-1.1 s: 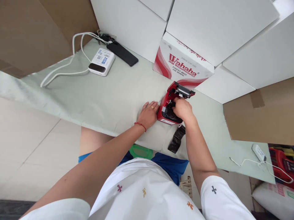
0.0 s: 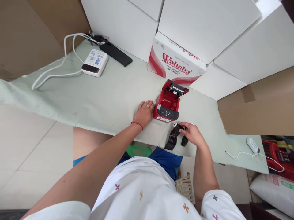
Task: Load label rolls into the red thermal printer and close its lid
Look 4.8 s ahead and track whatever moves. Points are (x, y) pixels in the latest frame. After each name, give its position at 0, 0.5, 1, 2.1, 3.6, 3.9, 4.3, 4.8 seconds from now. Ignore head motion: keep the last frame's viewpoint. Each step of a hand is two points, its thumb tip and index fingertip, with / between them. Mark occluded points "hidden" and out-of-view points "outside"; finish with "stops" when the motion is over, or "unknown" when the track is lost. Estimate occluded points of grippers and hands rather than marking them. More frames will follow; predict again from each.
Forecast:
black label roll with white core: (176, 132) (167, 107) (167, 108) (165, 114) (160, 116) (160, 116) (166, 110) (165, 109)
left hand: (151, 110)/(155, 105) (151, 110)/(155, 105) (150, 111)/(154, 105) (170, 95)/(172, 94) (160, 108)/(157, 95) (158, 109)/(157, 96) (159, 109)/(158, 98) (154, 110)/(155, 107)
right hand: (181, 130)/(178, 126) (171, 104)/(168, 99) (171, 104)/(167, 102) (167, 132)/(160, 128) (166, 132)/(161, 135) (167, 131)/(163, 134) (173, 128)/(168, 127) (166, 105)/(164, 103)

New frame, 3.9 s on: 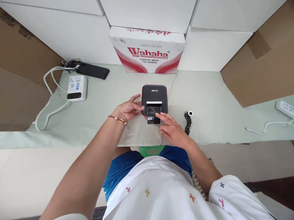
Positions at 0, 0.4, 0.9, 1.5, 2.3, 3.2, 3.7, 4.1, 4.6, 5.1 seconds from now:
black label roll with white core: (188, 119) (188, 119) (188, 119) (188, 119) (190, 122) (153, 100) (154, 98) (152, 102) (153, 102) (152, 109)
black label roll with white core: (153, 116) (156, 108) (155, 106) (170, 114) (166, 130) stops
left hand: (145, 110)/(142, 96) (146, 110)/(144, 98) (144, 112)/(146, 108) (144, 118)/(147, 108) (144, 118)/(147, 108) (144, 118)/(147, 108) (144, 118)/(146, 108) (146, 117)/(153, 106) (157, 117)/(163, 116) (150, 118)/(158, 115)
right hand: (163, 130)/(158, 134) (164, 126)/(158, 126) (156, 101)/(154, 100) (170, 107)/(169, 101) (188, 116)/(188, 116) (159, 102)/(154, 95) (160, 99)/(156, 95) (163, 107)/(155, 108) (159, 87)/(157, 75) (163, 104)/(158, 107)

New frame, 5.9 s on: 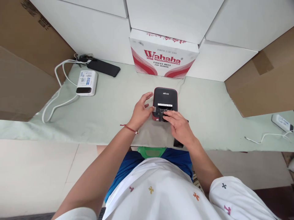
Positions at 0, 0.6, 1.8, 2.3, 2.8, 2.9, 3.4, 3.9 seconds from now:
black label roll with white core: (162, 114) (163, 108) (194, 127) stops
black label roll with white core: (178, 143) (178, 143) (178, 143) (179, 120) (165, 108) (165, 109) (165, 111) (166, 112)
left hand: (153, 108)/(152, 93) (154, 108)/(149, 90) (144, 114)/(147, 109) (144, 114)/(147, 109) (144, 114)/(147, 109) (144, 114)/(147, 110) (145, 91)/(145, 85) (160, 101)/(163, 103)
right hand: (172, 121)/(161, 117) (174, 116)/(164, 112) (192, 120)/(189, 116) (183, 116)/(177, 112) (167, 104)/(164, 102) (168, 105)/(164, 104) (168, 131)/(159, 128) (170, 131)/(163, 131)

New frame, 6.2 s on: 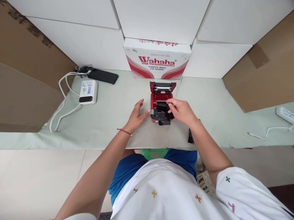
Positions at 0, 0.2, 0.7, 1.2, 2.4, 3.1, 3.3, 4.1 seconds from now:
black label roll with white core: (191, 136) (191, 136) (191, 136) (191, 136) (192, 125) (159, 104) (159, 105) (162, 108)
black label roll with white core: (163, 110) (163, 109) (161, 109) (160, 106) (159, 129) stops
left hand: (149, 108)/(143, 98) (144, 112)/(142, 104) (145, 116)/(147, 109) (145, 117)/(147, 109) (144, 116)/(145, 110) (145, 117)/(145, 110) (145, 117)/(146, 110) (154, 88)/(156, 88)
right hand: (170, 104)/(164, 103) (161, 105)/(162, 102) (168, 101)/(164, 100) (155, 104)/(158, 99) (194, 125)/(191, 121) (163, 104)/(160, 102) (161, 105)/(157, 102) (166, 131)/(159, 130)

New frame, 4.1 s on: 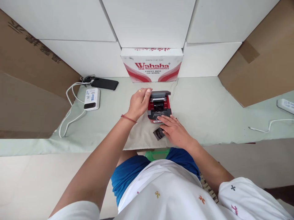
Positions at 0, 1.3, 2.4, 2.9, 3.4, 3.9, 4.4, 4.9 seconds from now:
black label roll with white core: (158, 108) (158, 113) (157, 115) (156, 113) (157, 113) (147, 100) (154, 104) (152, 103)
left hand: (149, 90)/(153, 90) (148, 108)/(144, 98) (148, 114)/(146, 95) (148, 112)/(147, 95) (149, 112)/(145, 95) (150, 110)/(150, 94) (153, 95)/(154, 90) (154, 96)/(154, 90)
right hand: (164, 129)/(158, 130) (164, 119)/(160, 107) (163, 122)/(156, 120) (164, 122)/(157, 120) (164, 123)/(158, 121) (159, 117)/(156, 116) (162, 102)/(162, 105) (163, 104)/(162, 104)

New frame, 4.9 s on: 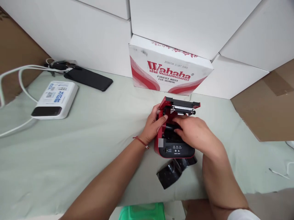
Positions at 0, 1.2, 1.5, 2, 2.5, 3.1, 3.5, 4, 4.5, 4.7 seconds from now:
black label roll with white core: (171, 130) (214, 155) (220, 156) stops
black label roll with white core: (176, 170) (176, 170) (184, 171) (174, 134) (177, 139) (184, 151) stops
left hand: (168, 114)/(166, 104) (170, 113)/(168, 104) (170, 113)/(168, 104) (171, 114)/(168, 104) (159, 107)/(158, 103) (154, 124)/(154, 109) (166, 128)/(167, 119) (168, 131)/(149, 104) (161, 144)/(160, 120) (162, 140)/(157, 117)
right hand: (179, 128)/(174, 125) (216, 146)/(211, 140) (194, 161)/(190, 156) (181, 128)/(173, 124) (177, 123)/(169, 121) (193, 127)/(186, 127) (189, 128)/(193, 120) (186, 129)/(185, 119) (187, 133)/(185, 120) (185, 135)/(185, 120)

